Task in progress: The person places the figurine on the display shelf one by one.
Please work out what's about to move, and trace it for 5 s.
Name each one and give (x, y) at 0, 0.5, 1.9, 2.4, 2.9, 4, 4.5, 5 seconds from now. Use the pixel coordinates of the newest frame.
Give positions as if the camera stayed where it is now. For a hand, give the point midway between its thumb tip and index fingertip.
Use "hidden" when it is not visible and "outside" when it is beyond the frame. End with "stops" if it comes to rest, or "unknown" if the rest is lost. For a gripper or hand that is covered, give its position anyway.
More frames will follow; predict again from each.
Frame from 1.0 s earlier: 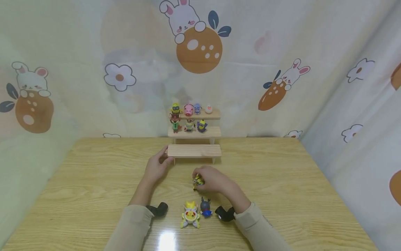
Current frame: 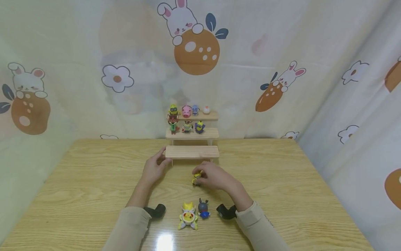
yellow and blue minion figurine: (197, 178) (198, 180) (212, 127) (209, 129) (209, 128) (214, 127) stops
right hand: (201, 177) (203, 178) (219, 123) (216, 125) (216, 124) (225, 121) (221, 136) (250, 138)

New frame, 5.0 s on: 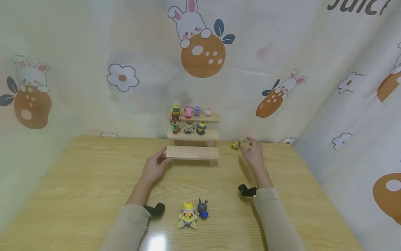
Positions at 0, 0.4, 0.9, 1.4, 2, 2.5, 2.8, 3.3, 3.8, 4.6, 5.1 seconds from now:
yellow and blue minion figurine: (236, 145) (236, 146) (235, 147) (233, 147) (231, 149) (229, 152) (229, 153) (226, 129) (212, 129) stops
right hand: (249, 142) (242, 144) (241, 146) (236, 147) (235, 148) (233, 151) (234, 150) (230, 129) (217, 127) (217, 127) (211, 148)

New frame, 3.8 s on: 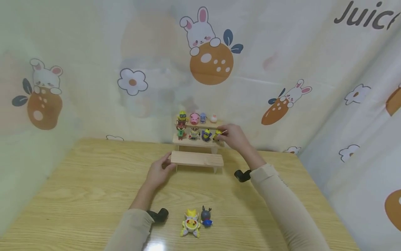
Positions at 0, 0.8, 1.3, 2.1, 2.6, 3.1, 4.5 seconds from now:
yellow and white costumed Pikachu figurine: (191, 223) (191, 223) (191, 223) (191, 223) (189, 225) (184, 205) (189, 187)
right hand: (222, 133) (222, 133) (217, 154) (189, 222) (193, 222) (190, 202) (195, 183)

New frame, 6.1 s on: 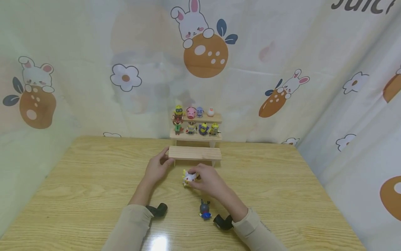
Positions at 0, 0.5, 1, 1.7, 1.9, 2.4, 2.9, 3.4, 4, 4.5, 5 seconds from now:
yellow and white costumed Pikachu figurine: (190, 178) (189, 178) (188, 179) (181, 147) (179, 146) stops
dark gray and blue horned figurine: (205, 210) (205, 210) (205, 210) (205, 210) (205, 210) (205, 210) (205, 210) (205, 210) (205, 210) (204, 208) (201, 200)
right hand: (196, 178) (194, 178) (195, 177) (187, 147) (186, 145) (184, 143) (184, 142) (185, 141) (202, 171) (206, 201) (205, 201)

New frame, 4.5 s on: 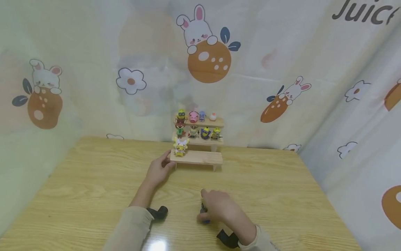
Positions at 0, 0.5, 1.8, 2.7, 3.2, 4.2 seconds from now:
dark gray and blue horned figurine: (204, 211) (202, 203) (205, 180) (204, 178) (202, 178) (194, 150)
right hand: (206, 205) (205, 204) (208, 179) (209, 174) (208, 174) (201, 147)

